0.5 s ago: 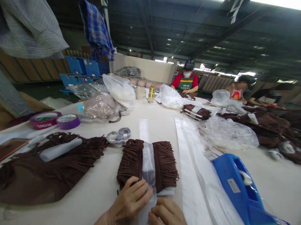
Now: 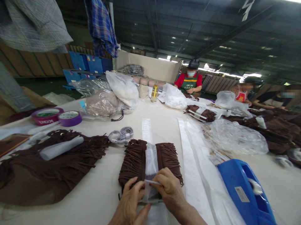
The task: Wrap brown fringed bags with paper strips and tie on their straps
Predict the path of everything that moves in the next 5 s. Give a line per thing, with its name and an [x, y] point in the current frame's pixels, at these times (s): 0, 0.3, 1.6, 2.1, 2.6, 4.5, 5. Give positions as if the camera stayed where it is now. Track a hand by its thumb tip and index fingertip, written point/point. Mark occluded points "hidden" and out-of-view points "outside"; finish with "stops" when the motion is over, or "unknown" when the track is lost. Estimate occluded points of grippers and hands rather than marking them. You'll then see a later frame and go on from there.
brown fringed bag: [150, 167] [150, 167] hidden hidden [150, 168] [153, 164] [148, 156]
white paper wrapping strip: [151, 172] [151, 169] hidden hidden [152, 167] [152, 159] [150, 155]
left hand: [143, 201]/[147, 186] [147, 195]/[151, 184] unknown
right hand: [153, 179]/[153, 186] [154, 179]/[155, 183] [277, 208]/[277, 222] outside [185, 201]/[186, 212] [155, 177]/[150, 169] [153, 147]/[149, 145]

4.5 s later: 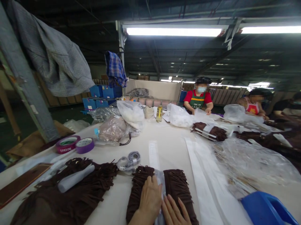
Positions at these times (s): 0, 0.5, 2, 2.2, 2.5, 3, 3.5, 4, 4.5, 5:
brown fringed bag: [162, 197] [156, 187] [175, 176] [175, 176] [175, 176] [175, 176] [175, 176] [175, 176] [175, 176] [159, 184]
white paper wrapping strip: [160, 191] [157, 188] hidden hidden hidden hidden hidden [157, 182] stops
hang tag with string: hidden hidden hidden hidden [238, 176] [232, 160] [190, 185] [173, 177] hidden hidden
left hand: [156, 185]/[158, 180] [130, 169]/[128, 171] unknown
right hand: [164, 217]/[159, 204] [161, 176]/[156, 173] [228, 174]/[229, 174] [227, 176]/[227, 175] [231, 163]/[232, 166] [233, 144]/[232, 149] [198, 164]/[196, 164] [173, 181]/[174, 191] [149, 189]/[146, 190] [143, 164]/[140, 167]

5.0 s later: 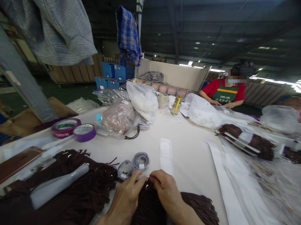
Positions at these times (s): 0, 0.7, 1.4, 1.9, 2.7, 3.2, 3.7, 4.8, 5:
brown fringed bag: [172, 209] [172, 217] [167, 216] [167, 212] [163, 205] [163, 206] [164, 209] [168, 213] [169, 213]
left hand: [134, 185]/[145, 178] [150, 175]/[149, 188] unknown
right hand: [152, 177]/[148, 181] [151, 183]/[146, 185] [150, 181]/[149, 187] [152, 178]/[149, 183] [149, 172]/[144, 178] [147, 173]/[143, 181] [143, 176]/[142, 181] stops

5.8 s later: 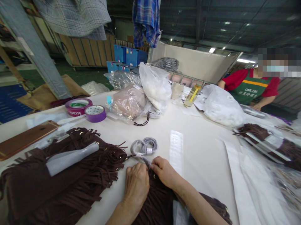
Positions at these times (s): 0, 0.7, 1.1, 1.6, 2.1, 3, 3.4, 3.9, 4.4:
brown fringed bag: [175, 205] [176, 206] [176, 205] [176, 205] [177, 207] [175, 208] [175, 209] [178, 212] [178, 212]
hang tag with string: hidden hidden hidden hidden hidden [140, 175] [180, 183] [180, 180] [156, 171]
left hand: [142, 169]/[146, 173] [144, 175]/[148, 170] [144, 172]/[147, 176] [143, 171]/[145, 175] [139, 177]/[143, 182] [135, 178]/[135, 183] [133, 178]/[133, 182] [141, 181]/[144, 166] [145, 180]/[144, 184]
right hand: [152, 165]/[151, 170] [151, 164]/[151, 170] [151, 165]/[151, 170] [152, 166]/[151, 170] [149, 168]/[148, 171] [147, 173]/[144, 178] [147, 175]/[144, 177] [151, 175]/[147, 175] [153, 172]/[151, 171]

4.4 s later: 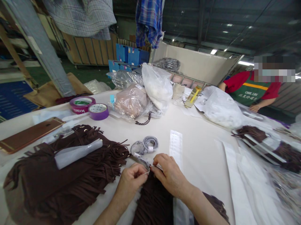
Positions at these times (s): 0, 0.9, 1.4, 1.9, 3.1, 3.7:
brown fringed bag: [175, 205] [175, 205] [175, 205] [175, 205] [175, 205] [178, 211]
white paper wrapping strip: [182, 211] [182, 211] [182, 211] [182, 211] [182, 211] outside
hang tag with string: [158, 168] [168, 162] [152, 198] [143, 186] [115, 189] [113, 191]
coiled strap wrapped in paper: [138, 149] [138, 149] [138, 149] [138, 149] [138, 149] [146, 151]
left hand: [147, 175]/[146, 179] [148, 172]/[146, 177] [146, 187]/[145, 189] [151, 217]/[151, 191] [115, 201]/[118, 181] [148, 158]/[141, 155]
right hand: [155, 169]/[153, 168] [168, 162]/[162, 160] [149, 193]/[153, 184] [145, 182]/[149, 179] [168, 176]/[164, 170] [163, 193]/[163, 185]

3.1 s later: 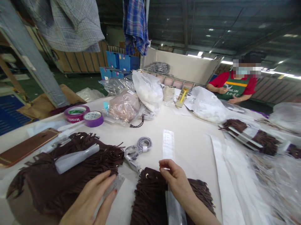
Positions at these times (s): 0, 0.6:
coiled strap wrapped in paper: [132, 153] [140, 151]
left hand: [113, 195]/[115, 179] [142, 157]/[136, 155]
right hand: [160, 169]/[157, 166] [157, 186]/[157, 179]

